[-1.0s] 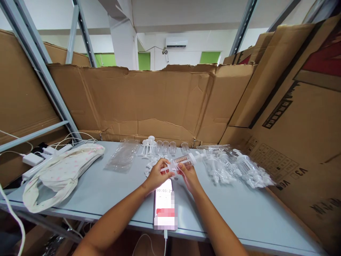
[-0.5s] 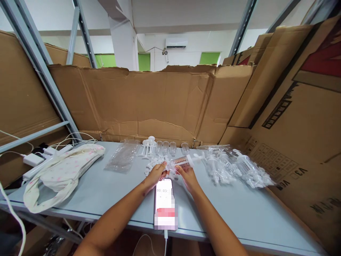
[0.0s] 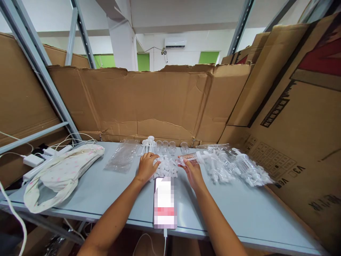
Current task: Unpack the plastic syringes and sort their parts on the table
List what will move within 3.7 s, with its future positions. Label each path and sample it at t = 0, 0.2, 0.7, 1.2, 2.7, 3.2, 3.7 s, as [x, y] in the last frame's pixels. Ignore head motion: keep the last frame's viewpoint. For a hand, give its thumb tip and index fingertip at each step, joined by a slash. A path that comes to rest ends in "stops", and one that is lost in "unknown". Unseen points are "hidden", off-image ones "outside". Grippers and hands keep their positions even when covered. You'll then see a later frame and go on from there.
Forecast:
clear syringe barrel: [187, 159] [186, 158] [170, 172] [169, 169] [178, 170] [181, 155] [182, 146]
white syringe plunger: [199, 156] [198, 152] [163, 158] [162, 157] [143, 142] [138, 144] [137, 145]
left hand: [159, 162]/[160, 158] [158, 162]/[159, 157] [162, 161]/[171, 157] [164, 159]/[169, 157] [140, 154]/[146, 153] [143, 154]/[150, 151] [149, 162]/[150, 158]
right hand: [184, 159]/[184, 157] [183, 159]/[182, 159] [173, 171]/[166, 178] [168, 171]/[169, 175] [172, 167]/[172, 169] unknown

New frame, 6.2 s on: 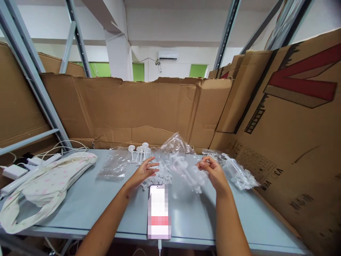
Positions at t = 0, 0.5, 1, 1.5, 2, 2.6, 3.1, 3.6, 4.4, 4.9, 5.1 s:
clear plastic bag: [181, 160] [156, 154] [163, 156] [165, 158] [167, 161] [166, 165] [167, 155] [186, 139] [183, 141] [180, 142] [180, 142]
clear syringe with white plunger: [184, 171] [158, 161] [165, 161] [168, 164] [168, 169] [162, 174] [151, 156] [143, 147] [141, 157] [127, 180] [130, 179]
bunch of white nozzles: [198, 179] [168, 154] [179, 157] [179, 157] [179, 157] [178, 162] [182, 164] [194, 155] [196, 159] stops
left hand: [155, 170]/[156, 158] [141, 156]/[147, 153] [135, 155]/[139, 154] [141, 157]/[141, 155] [144, 168]/[147, 166] [153, 179]/[157, 171] [139, 160]/[139, 154] [134, 156]/[132, 150] [133, 159]/[131, 155] [119, 184]/[117, 178] [125, 184]/[122, 178]
right hand: [200, 163]/[202, 163] [185, 163]/[178, 158] [182, 162]/[182, 164] [182, 163]/[182, 162] [183, 165]/[182, 162] [178, 169]/[175, 163] [188, 161]/[184, 155] [203, 158]/[200, 154] [200, 157]/[197, 153] stops

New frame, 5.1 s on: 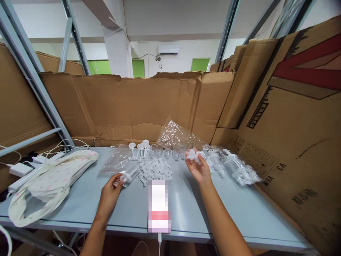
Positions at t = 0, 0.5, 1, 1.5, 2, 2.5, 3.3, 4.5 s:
clear plastic bag: [179, 139] [174, 143] [170, 151] [171, 152] [174, 143] [177, 150] [180, 149] [183, 147]
bunch of white nozzles: [193, 155] [189, 156] [184, 159] [180, 161] [165, 157] [165, 163] stops
left hand: [125, 180]/[123, 175] [144, 172]/[144, 164] [150, 150]/[148, 147] [148, 154]/[147, 154] [150, 155]/[150, 156] [158, 167]/[159, 157] [159, 169]/[164, 162] [160, 170]/[164, 166]
right hand: [198, 154]/[195, 149] [192, 155]/[190, 149] [187, 158]/[186, 152] [186, 159]/[184, 152] [185, 161]/[180, 150] [175, 161]/[176, 152] [179, 161]/[179, 151] [180, 160]/[181, 151]

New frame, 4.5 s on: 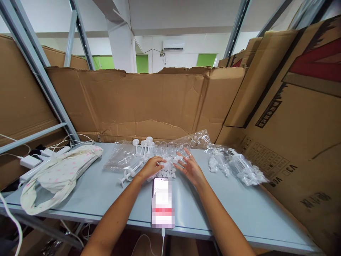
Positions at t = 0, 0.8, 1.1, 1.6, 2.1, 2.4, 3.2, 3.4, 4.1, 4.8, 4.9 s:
clear plastic bag: [188, 144] [196, 144] [195, 144] [194, 142] [190, 140] [190, 138] [195, 140] [186, 143] [169, 190] stops
bunch of white nozzles: [172, 161] [183, 156] [183, 157] [180, 157] [174, 159] [171, 161] [164, 166] hidden hidden hidden hidden
left hand: [164, 167]/[168, 163] [159, 162]/[163, 160] [158, 160]/[160, 157] [162, 155]/[164, 153] [165, 160]/[163, 156] [167, 161]/[164, 161] [160, 157]/[161, 154] [150, 147]/[153, 145] [161, 154]/[159, 157] [159, 153]/[160, 153] [158, 153]/[159, 152]
right hand: [185, 158]/[186, 148] [191, 156]/[192, 147] [191, 156]/[192, 147] [189, 157]/[190, 146] [186, 157]/[182, 148] [184, 157]/[181, 149] [194, 154]/[190, 148] [193, 155]/[186, 150] [182, 159]/[180, 162] [183, 157]/[184, 159] [184, 157]/[183, 158]

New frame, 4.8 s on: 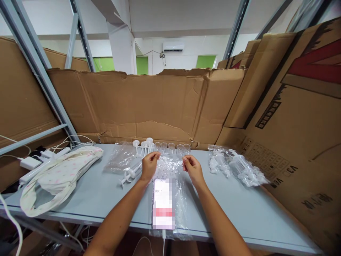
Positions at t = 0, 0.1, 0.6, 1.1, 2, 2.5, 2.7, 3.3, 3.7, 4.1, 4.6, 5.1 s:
clear plastic bag: [170, 191] [171, 191] [170, 174] [176, 156] [175, 144] [185, 139] [185, 137] [173, 140] [171, 150] [172, 149] [173, 144] [178, 142]
left hand: [159, 154]/[161, 154] [158, 154]/[159, 153] [159, 153]/[158, 156] [165, 160]/[163, 161] [163, 158]/[161, 159] [158, 159]/[161, 153] [165, 167]/[169, 161] [165, 158]/[168, 159] [165, 157]/[166, 152] [164, 158]/[163, 150] [161, 156]/[162, 146] [155, 154]/[154, 142]
right hand: [184, 158]/[184, 160] [184, 158]/[183, 159] [181, 161]/[182, 162] [191, 156]/[190, 156] [184, 160]/[183, 159] [188, 157]/[188, 157] [190, 157]/[188, 155] [180, 162]/[176, 160] [180, 161]/[179, 154] [178, 163]/[181, 150] [183, 160]/[184, 148] [189, 162]/[190, 147]

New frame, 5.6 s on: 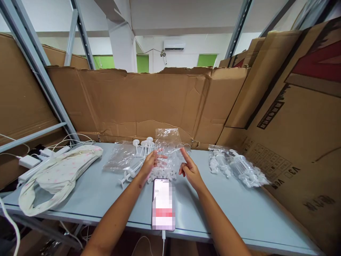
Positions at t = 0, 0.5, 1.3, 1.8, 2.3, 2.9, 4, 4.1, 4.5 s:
clear plastic bag: [168, 146] [168, 142] [172, 139] [174, 138] [128, 123] [119, 155] stops
clear syringe with white plunger: [132, 171] [132, 171] [132, 171] [132, 171] [132, 171] [132, 171] [141, 161] [143, 159] [152, 152]
left hand: [158, 151]/[163, 150] [166, 160]/[159, 147] [164, 159]/[160, 146] [161, 156]/[158, 145] [124, 144]/[120, 136] [107, 158]/[106, 149] [145, 165]/[143, 154] [146, 164]/[145, 152] [154, 156]/[153, 147]
right hand: [183, 166]/[183, 149] [182, 162]/[188, 147] [180, 160]/[180, 157] [183, 159]/[180, 152] [190, 157]/[188, 151] [187, 158]/[183, 156] [170, 184]/[165, 184] [170, 185]/[166, 187] [168, 182]/[163, 183]

